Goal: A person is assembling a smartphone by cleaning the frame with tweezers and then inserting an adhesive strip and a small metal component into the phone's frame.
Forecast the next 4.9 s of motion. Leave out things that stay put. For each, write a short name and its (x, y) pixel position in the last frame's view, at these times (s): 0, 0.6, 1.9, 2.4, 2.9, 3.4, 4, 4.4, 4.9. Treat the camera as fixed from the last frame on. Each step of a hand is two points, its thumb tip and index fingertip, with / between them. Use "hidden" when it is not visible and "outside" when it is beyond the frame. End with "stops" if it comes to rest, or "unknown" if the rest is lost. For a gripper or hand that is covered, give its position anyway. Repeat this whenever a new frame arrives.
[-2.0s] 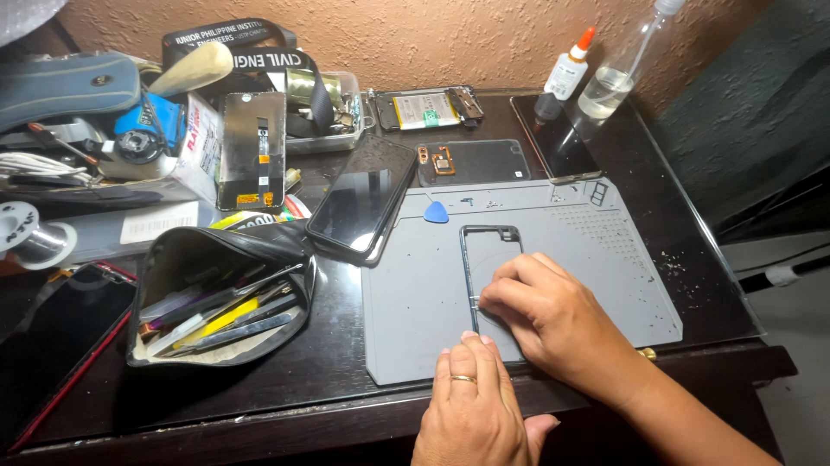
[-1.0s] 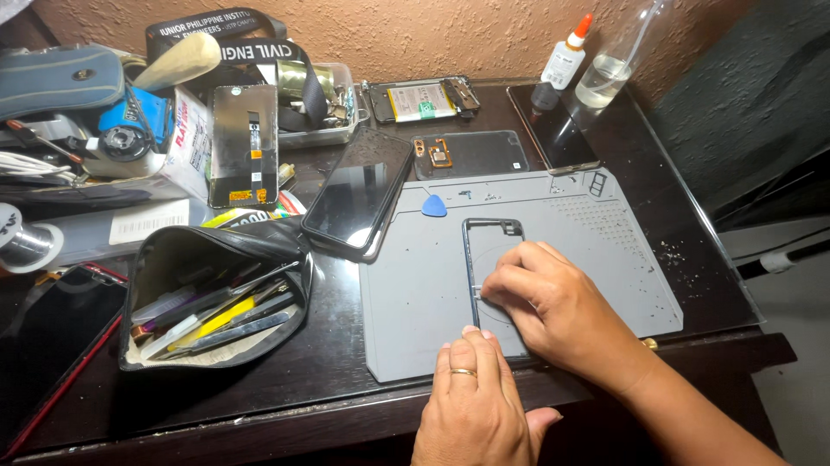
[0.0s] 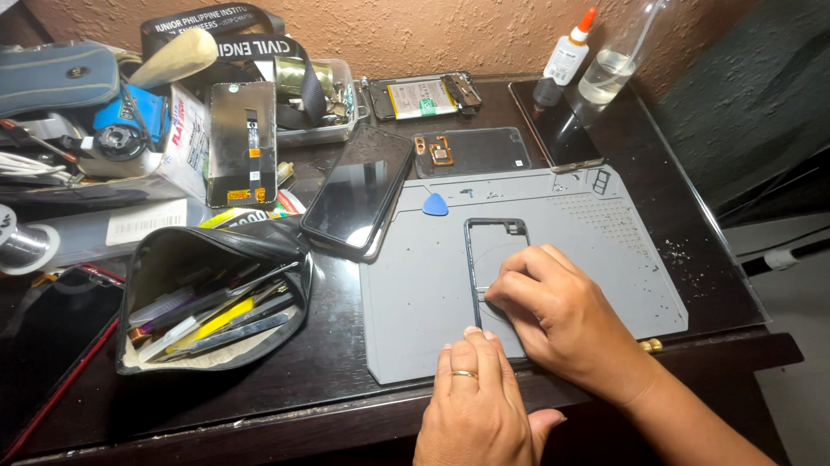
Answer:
small thin metal scraping tool: (482, 293) (485, 299) (483, 302) (482, 300) (484, 300) (488, 298) (479, 300) (481, 300) (510, 278)
left hand: (571, 405)/(489, 336) (566, 418)/(487, 321) (564, 420)/(475, 317) (561, 419)/(471, 319) (566, 419)/(471, 318) stops
right hand: (502, 295)/(497, 306) (503, 301)/(503, 305) (497, 299)/(497, 304) (494, 299)/(495, 301) (494, 301)/(495, 304) (503, 301)/(492, 290) (498, 308)/(488, 306) (492, 304)/(491, 305) (523, 284)/(516, 283)

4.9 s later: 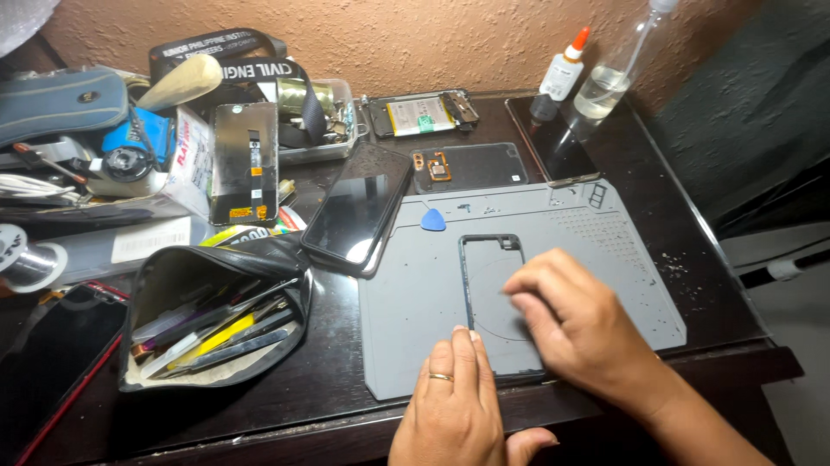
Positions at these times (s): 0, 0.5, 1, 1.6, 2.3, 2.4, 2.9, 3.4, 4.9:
small thin metal scraping tool: (504, 294) (688, 277) (617, 279) (539, 281) (470, 262) stops
left hand: (563, 439)/(472, 336) (553, 434)/(474, 338) (552, 436)/(472, 336) (559, 440)/(476, 333) (550, 378)/(474, 283) (541, 363)/(473, 280) (537, 358)/(478, 294) stops
right hand: (517, 299)/(510, 298) (709, 277)/(686, 275) (706, 307)/(711, 274) (568, 288)/(547, 270) (496, 267)/(480, 263) (497, 267)/(478, 262) (497, 267)/(476, 261) (493, 261)/(474, 262) (498, 272)/(484, 270)

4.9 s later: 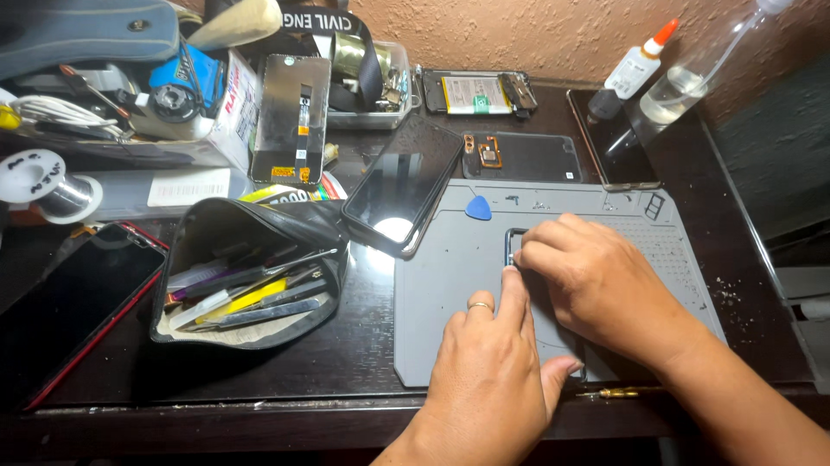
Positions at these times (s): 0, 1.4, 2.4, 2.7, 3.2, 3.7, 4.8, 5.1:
right hand: (543, 272)/(530, 268) (535, 264)/(529, 263) (534, 262)/(541, 268) (534, 263)/(540, 271) (533, 262)/(543, 274) (541, 267)/(537, 269) (538, 257)/(528, 245) (533, 265)/(525, 258)

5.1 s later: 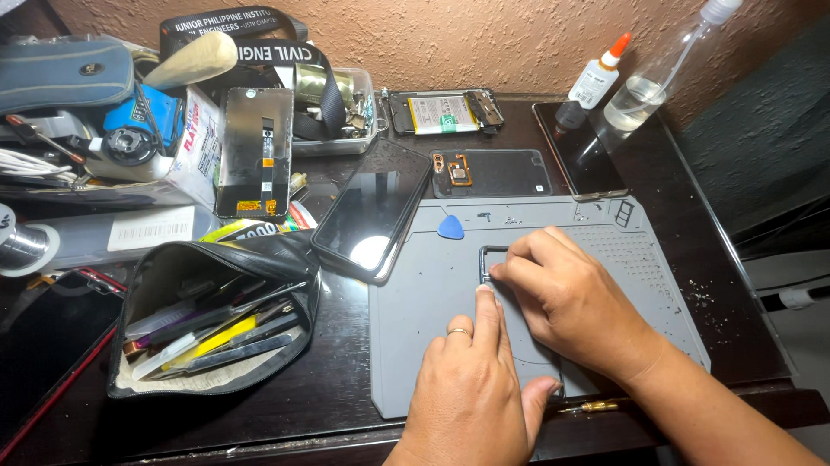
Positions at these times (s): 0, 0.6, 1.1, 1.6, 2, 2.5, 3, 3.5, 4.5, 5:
small thin metal scraping tool: (489, 274) (488, 274) (486, 270) (566, 242) (710, 293) (619, 288) (521, 284) (487, 287) hidden hidden
left hand: (549, 390)/(494, 304) (551, 391)/(496, 307) (554, 389)/(495, 303) (549, 388)/(493, 305) (548, 383)/(496, 303) (545, 383)/(497, 306) (542, 386)/(496, 304) (550, 393)/(497, 315) stops
right hand: (505, 280)/(497, 274) (504, 277)/(494, 270) (506, 273)/(500, 275) (577, 253)/(564, 244) (729, 297)/(711, 296) (741, 330)/(739, 310) (534, 295)/(520, 282) (504, 292)/(493, 286) (496, 304)/(518, 314) (493, 300)/(519, 315)

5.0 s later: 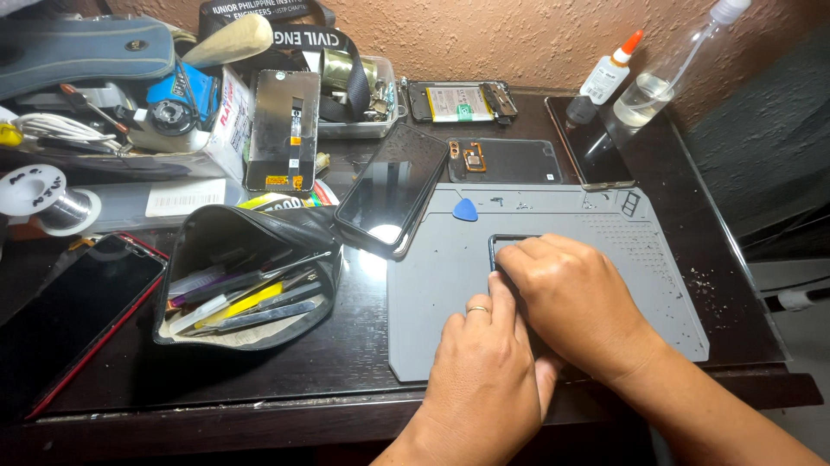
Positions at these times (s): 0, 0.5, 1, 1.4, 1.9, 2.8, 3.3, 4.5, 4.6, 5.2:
right hand: (505, 277)/(530, 290) (511, 275)/(533, 285) (516, 271)/(513, 268) (514, 273)/(510, 271) (512, 270)/(511, 269) (517, 271)/(515, 276) (513, 272)/(511, 275) (517, 263)/(510, 268) (519, 262)/(509, 266) (519, 253)/(509, 253)

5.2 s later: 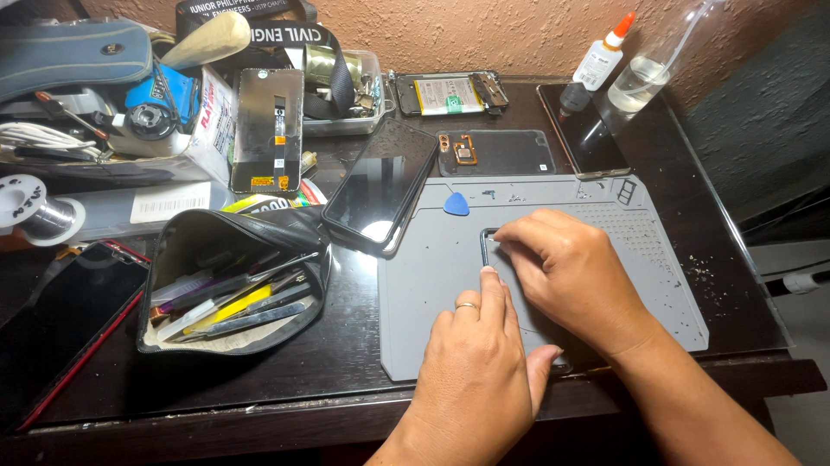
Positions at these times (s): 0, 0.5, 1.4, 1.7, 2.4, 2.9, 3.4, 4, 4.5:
small thin metal scraping tool: (494, 242) (570, 253) (717, 273) (544, 257) hidden hidden hidden hidden hidden
left hand: (554, 356)/(500, 289) (552, 354)/(509, 289) (539, 400)/(513, 355) (549, 374)/(493, 297) (547, 365)/(484, 281) (546, 361)/(496, 288) (544, 352)/(490, 297) stops
right hand: (510, 246)/(500, 246) (648, 248)/(629, 241) (708, 294)/(694, 242) (581, 270)/(553, 256) (502, 246)/(489, 244) (500, 236)/(490, 241) (494, 241)/(493, 248) (505, 240)/(489, 246) (502, 245)/(489, 250)

